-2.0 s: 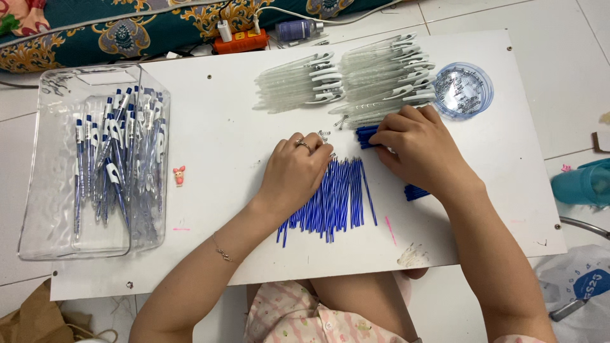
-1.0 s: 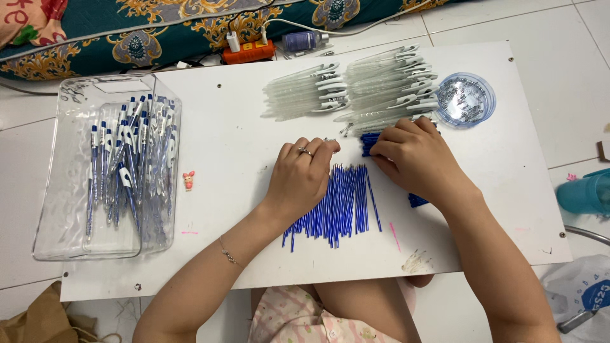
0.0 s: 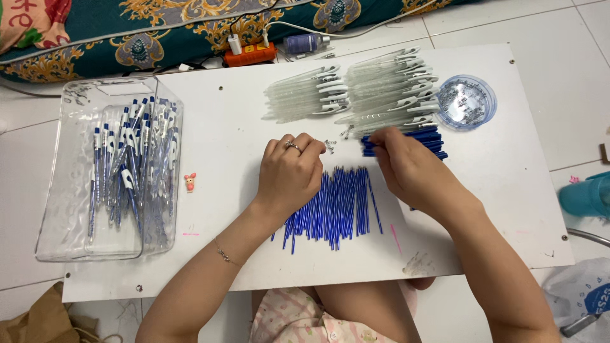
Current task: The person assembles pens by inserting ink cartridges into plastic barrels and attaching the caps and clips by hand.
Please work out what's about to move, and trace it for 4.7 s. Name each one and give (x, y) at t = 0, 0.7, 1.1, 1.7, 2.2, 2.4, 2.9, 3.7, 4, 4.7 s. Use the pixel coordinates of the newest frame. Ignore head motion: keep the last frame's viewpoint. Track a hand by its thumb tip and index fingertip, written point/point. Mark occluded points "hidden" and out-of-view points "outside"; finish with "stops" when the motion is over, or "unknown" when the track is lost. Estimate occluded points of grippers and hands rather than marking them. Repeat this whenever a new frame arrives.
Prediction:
clear pen barrel with white clip: hidden hidden hidden (303, 115) (306, 116) (308, 117) (311, 118) (328, 138) (334, 119) (330, 130)
blue ink refill: hidden (372, 176) (369, 159) (368, 161) (391, 134) (391, 133) (392, 127) (367, 137) (333, 119) (325, 132)
dark blue pen plunger cap: hidden hidden (384, 170) (380, 172) (400, 154) (398, 151) (401, 145) hidden hidden (388, 125)
small metal spring: hidden (331, 147) (333, 151) (335, 160) (359, 131) (360, 129) (363, 125) hidden hidden hidden
left hand: (312, 156)/(322, 154) (327, 150)/(330, 149) (332, 145)/(335, 141) (351, 166)/(347, 132) (289, 116)/(288, 114) (291, 120)/(292, 112) (295, 118)/(297, 120) (311, 137)/(324, 136) (308, 140)/(331, 129) (322, 136)/(333, 126)
right hand: (380, 152)/(377, 149) (372, 182)/(379, 175) (366, 158)/(357, 156) (357, 156)/(352, 154) (382, 132)/(377, 129) (380, 130)/(376, 127) (385, 122)/(383, 123) (375, 135)/(368, 135) (408, 159)/(391, 136) (397, 127)/(391, 110)

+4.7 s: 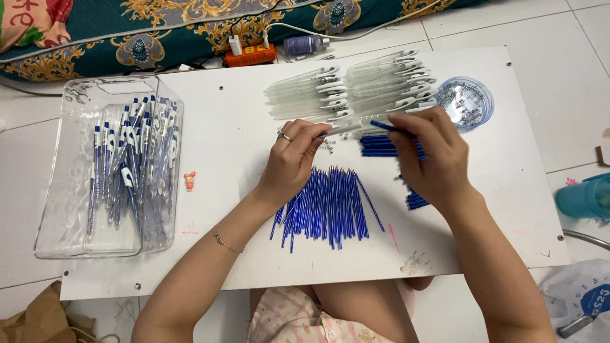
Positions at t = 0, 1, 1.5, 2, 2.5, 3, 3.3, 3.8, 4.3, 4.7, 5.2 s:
clear pen barrel with white clip: (329, 131) (328, 142) (327, 142) (329, 147) (330, 149) (201, 82) hidden hidden hidden hidden hidden
blue ink refill: (324, 133) (325, 142) (325, 142) (327, 146) (329, 148) hidden hidden hidden hidden hidden hidden
dark blue pen plunger cap: (386, 127) (374, 143) (368, 143) (362, 149) (362, 150) hidden hidden hidden hidden hidden hidden
blue ink refill: (370, 202) (370, 202) (370, 202) (370, 202) (370, 202) (370, 202) (370, 202) (373, 199) (379, 191) (373, 177) (322, 182)
left hand: (321, 137)/(332, 127) (312, 137)/(328, 132) (312, 136)/(325, 134) (319, 140)/(333, 136) (320, 141)/(334, 136) (199, 108)/(199, 67) (129, 142)/(110, 121) (318, 146)/(327, 140) (319, 146)/(320, 146) (314, 147)/(322, 144) (323, 149)/(322, 148)
right hand: (395, 128)/(389, 111) (380, 138)/(376, 138) (375, 140)/(375, 136) (366, 148)/(370, 134) (368, 149)/(376, 152) (383, 131)/(386, 123) (368, 149)/(369, 147) (368, 198)/(377, 194) (375, 194)/(385, 193) (375, 178)/(379, 176) (351, 176)/(346, 164)

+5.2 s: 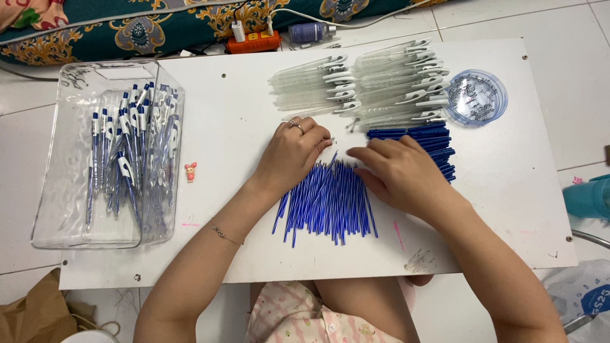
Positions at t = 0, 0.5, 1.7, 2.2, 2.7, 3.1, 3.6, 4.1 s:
blue ink refill: (327, 173) hidden (372, 142) (377, 143) (377, 147) (378, 156) (387, 143) (396, 135)
left hand: (329, 139)/(328, 138) (322, 140)/(323, 138) (338, 144)/(343, 142) (346, 144)/(352, 137) (348, 151)/(350, 147) (337, 145)/(341, 143) (336, 139)/(337, 137) (346, 147)/(348, 144)
right hand: (357, 168)/(352, 155) (325, 187)/(318, 181) (356, 146)/(356, 134) (352, 152)/(349, 147) (355, 147)/(349, 145) (353, 153)/(345, 161) (371, 136)/(362, 133) (409, 125)/(378, 141)

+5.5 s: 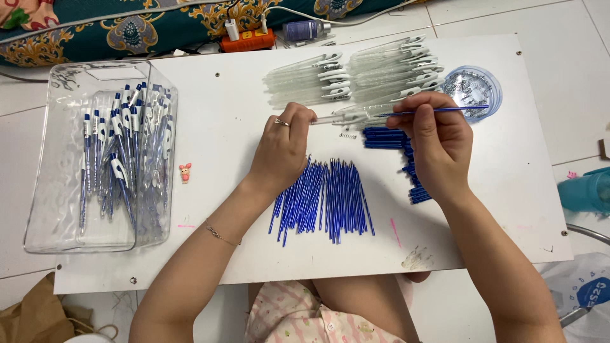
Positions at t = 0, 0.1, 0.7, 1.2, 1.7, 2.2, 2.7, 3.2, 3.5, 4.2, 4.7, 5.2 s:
blue ink refill: (431, 111) (428, 114) (435, 116) (396, 116) (314, 119) (314, 120) (316, 120) (318, 116) (321, 118) (327, 131) (328, 137) hidden
clear pen barrel with white clip: (329, 119) (331, 122) (334, 126) (339, 125) (319, 114) (321, 115) (324, 116) (326, 114) (329, 117) (335, 132) (335, 138) (132, 64)
dark blue pen plunger cap: hidden hidden hidden hidden hidden (381, 156) (373, 165) (394, 107) (387, 115) (370, 134) (364, 141) hidden
left hand: (295, 127)/(316, 120) (297, 128)/(318, 123) (297, 132)/(321, 126) (301, 139)/(327, 129) (303, 126)/(318, 122) (304, 126)/(319, 121) (303, 127)/(320, 123) (289, 136)/(313, 118) (285, 134)/(313, 117) (314, 125)/(320, 123) (311, 130)/(321, 132) (165, 106)/(141, 84)
right hand: (428, 105)/(408, 105) (423, 108)/(402, 109) (422, 112)/(402, 114) (381, 134)/(380, 99) (382, 160)/(383, 152) (378, 162)/(381, 151) (380, 171)/(384, 165) (412, 109)/(416, 110) (406, 112)/(405, 115) (382, 130)/(380, 130) (375, 145)/(376, 138) (366, 139)/(365, 132)

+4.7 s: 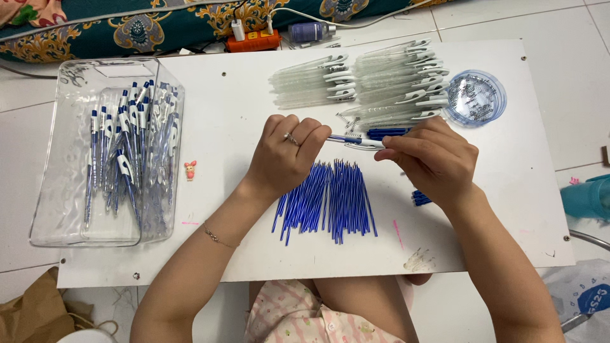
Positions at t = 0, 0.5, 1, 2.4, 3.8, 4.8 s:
clear pen barrel with white clip: (341, 139) (141, 61) (129, 117) (129, 117) hidden hidden
clear pen barrel with white clip: hidden hidden (314, 104) (319, 156) (337, 147) (343, 146)
blue ink refill: hidden hidden hidden hidden (373, 151) (357, 176)
small metal spring: (353, 134) (353, 134) (350, 135) hidden (347, 160) (334, 181)
left hand: (317, 131)/(326, 133) (171, 105)/(148, 82) (226, 96)/(232, 84) (314, 161)/(301, 163) (344, 158)/(347, 167) (343, 152)/(344, 174)
right hand: (381, 147)/(382, 140) (371, 141)/(370, 134) (356, 148)/(355, 140) (363, 150)/(366, 150) (369, 147)/(367, 149) (344, 172)/(346, 172)

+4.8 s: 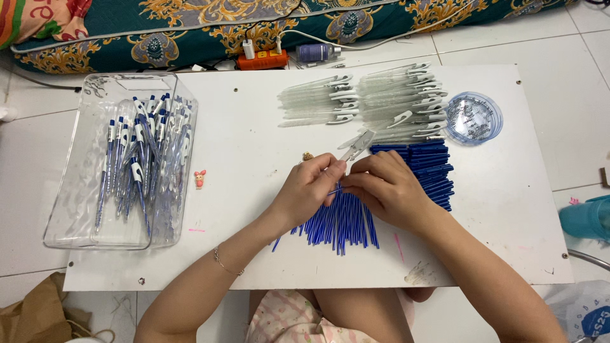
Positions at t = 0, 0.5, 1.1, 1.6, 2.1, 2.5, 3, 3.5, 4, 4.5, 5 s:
clear pen barrel with white clip: (345, 157) (346, 154) (352, 164) (348, 160) (342, 160) (342, 161) (345, 165) (347, 155) (351, 156) (346, 154) (355, 167)
blue ink refill: (357, 186) (455, 120) (434, 123) (384, 118) (338, 166) (338, 166) (340, 170) (345, 157) (347, 157) (342, 155) (351, 167)
small metal spring: (335, 191) (405, 134) hidden hidden hidden hidden hidden hidden hidden hidden hidden
dark blue pen plunger cap: hidden hidden hidden hidden hidden hidden (386, 168) (382, 166) (399, 145) (392, 149) (387, 165)
left hand: (345, 163)/(345, 185) (330, 159)/(340, 178) (336, 167)/(344, 187) (337, 161)/(342, 183) (333, 159)/(338, 180) (333, 160)/(338, 182) (337, 162)/(342, 185) (345, 161)/(355, 167) (322, 165)/(350, 146) (319, 159)/(344, 146) (341, 165)/(355, 159)
right hand: (345, 182)/(347, 182) (429, 130)/(419, 127) (402, 137)/(396, 137) (386, 161)/(387, 158) (383, 169)/(384, 163) (383, 169)/(384, 162) (383, 174)/(384, 166) (381, 170)/(375, 164) (420, 139)/(409, 142) (406, 145)/(406, 146) (385, 160)/(376, 143)

